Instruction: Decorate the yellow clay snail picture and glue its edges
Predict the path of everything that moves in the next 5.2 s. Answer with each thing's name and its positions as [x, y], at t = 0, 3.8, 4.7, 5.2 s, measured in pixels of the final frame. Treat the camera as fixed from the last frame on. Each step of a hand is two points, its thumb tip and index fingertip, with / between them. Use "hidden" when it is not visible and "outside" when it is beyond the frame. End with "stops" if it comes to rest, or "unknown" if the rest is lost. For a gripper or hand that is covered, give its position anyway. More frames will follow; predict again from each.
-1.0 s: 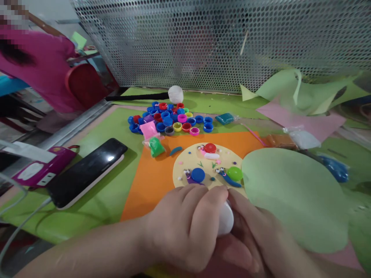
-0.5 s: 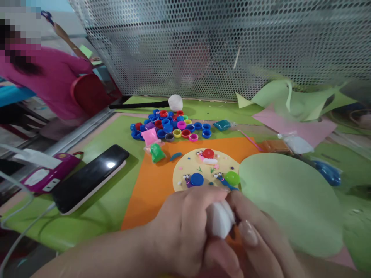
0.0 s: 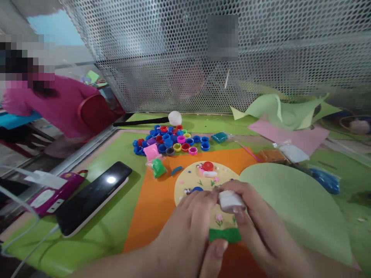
small white round glue container: [231, 202] [287, 214] [209, 194] [210, 205]
thin pink stick tool: [250, 154] [250, 154] [250, 154] [258, 161]
right hand: [232, 208]/[222, 201] [271, 197]/[265, 210] [214, 201]/[209, 201] [242, 149]/[244, 143]

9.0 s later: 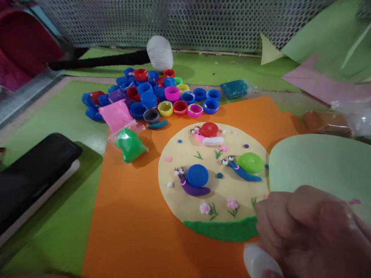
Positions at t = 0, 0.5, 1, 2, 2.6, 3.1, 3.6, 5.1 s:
small white round glue container: [261, 263] outside hidden hidden hidden hidden hidden hidden
thin pink stick tool: [352, 202] hidden hidden hidden hidden outside [322, 153] [322, 153]

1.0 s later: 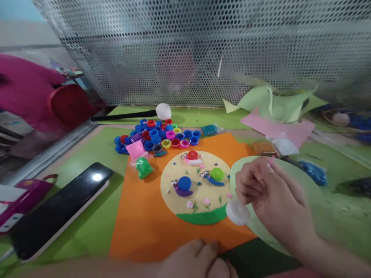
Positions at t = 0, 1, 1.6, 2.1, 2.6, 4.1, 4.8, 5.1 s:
small white round glue container: [238, 212] [218, 247] [228, 259] [227, 262] [215, 246] [222, 244] [212, 272] [209, 275]
thin pink stick tool: [268, 164] [278, 252] [283, 242] [263, 157] [248, 163] stops
left hand: [220, 265]/[223, 268] [236, 266]/[215, 253] outside/[223, 273] outside/[224, 268] [225, 267]/[215, 255] [233, 268]/[220, 255] [206, 236]/outside [204, 235]/outside
right hand: [254, 162]/[258, 191] [227, 252]/[233, 237] [236, 253]/[254, 277] [250, 154]/[266, 185] [245, 149]/[270, 118] [233, 246]/[234, 262] [212, 262]/outside [208, 260]/outside

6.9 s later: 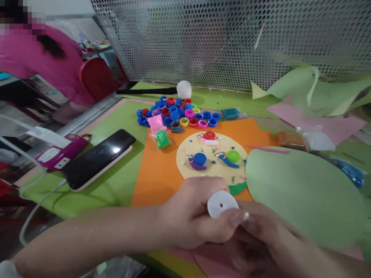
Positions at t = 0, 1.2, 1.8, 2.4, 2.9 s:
small white round glue container: [222, 206] [236, 233] [231, 219] [230, 251] [233, 251]
left hand: [252, 217]/[220, 215] outside/[237, 233] [266, 268]/[237, 219] outside/[220, 266] outside/[214, 273]
right hand: [225, 212]/[230, 240] [242, 241]/[247, 251] [251, 219]/[246, 234] [238, 235]/[260, 255] [257, 250]/[259, 267]

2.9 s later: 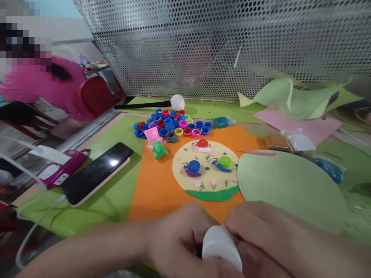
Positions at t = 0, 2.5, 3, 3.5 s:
small white round glue container: [221, 249] [206, 242] [201, 209] [212, 193]
left hand: outside/[205, 270] [224, 277]/[213, 231] [193, 248]/[195, 209] [193, 195]/[197, 196]

